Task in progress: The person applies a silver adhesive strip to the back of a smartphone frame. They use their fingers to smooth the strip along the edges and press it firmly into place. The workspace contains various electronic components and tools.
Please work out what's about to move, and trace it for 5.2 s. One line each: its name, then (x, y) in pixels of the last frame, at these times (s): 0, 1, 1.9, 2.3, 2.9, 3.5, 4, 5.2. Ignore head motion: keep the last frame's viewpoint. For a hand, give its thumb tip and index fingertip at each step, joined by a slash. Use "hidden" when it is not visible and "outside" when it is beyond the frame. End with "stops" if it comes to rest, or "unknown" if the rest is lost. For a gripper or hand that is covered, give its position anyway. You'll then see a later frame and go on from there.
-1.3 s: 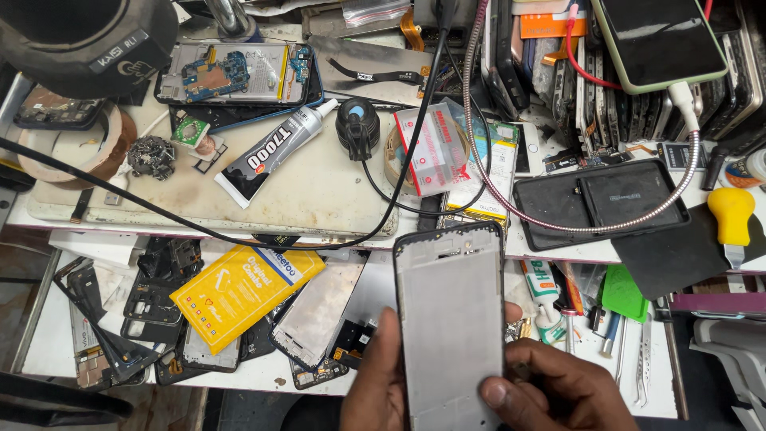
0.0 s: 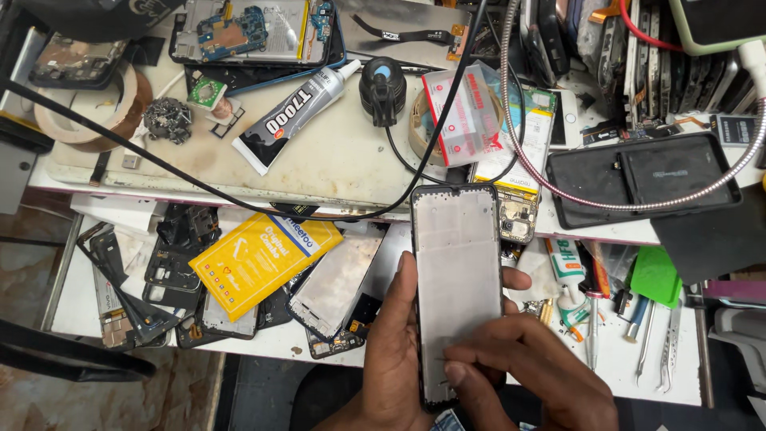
smartphone frame with silver backing: (458, 296) (459, 296) (453, 297) (448, 295) (445, 295) (437, 289) (447, 293) (436, 289)
left hand: (399, 255)/(493, 251) (399, 257)/(496, 270) (394, 256)/(487, 261) (389, 253)/(478, 259) (390, 254)/(472, 263) (384, 247)/(462, 255) (392, 255)/(478, 266) (385, 246)/(468, 259)
right hand: (455, 372)/(456, 354) (445, 368)/(439, 349) (441, 384)/(441, 371) (435, 399)/(426, 379) (461, 374)/(442, 339) (510, 378)/(498, 342) (437, 388)/(434, 362) (434, 399)/(423, 380)

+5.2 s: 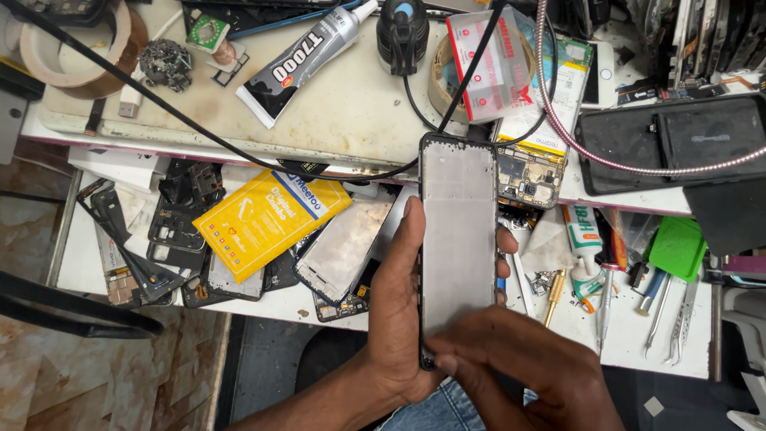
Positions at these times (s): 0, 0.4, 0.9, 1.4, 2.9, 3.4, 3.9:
smartphone frame with silver backing: (458, 251) (466, 256) (479, 268) (491, 273) (491, 271) (483, 262) (477, 258)
left hand: (405, 203)/(494, 220) (419, 204)/(502, 224) (443, 206)/(522, 234) (459, 215)/(521, 241) (460, 205)/(537, 246) (449, 197)/(535, 234) (438, 186)/(527, 212)
right hand: (450, 364)/(439, 345) (451, 376)/(436, 354) (467, 382)/(443, 365) (459, 389)/(445, 370) (486, 397)/(462, 374) (490, 401)/(463, 379) (506, 402)/(484, 372)

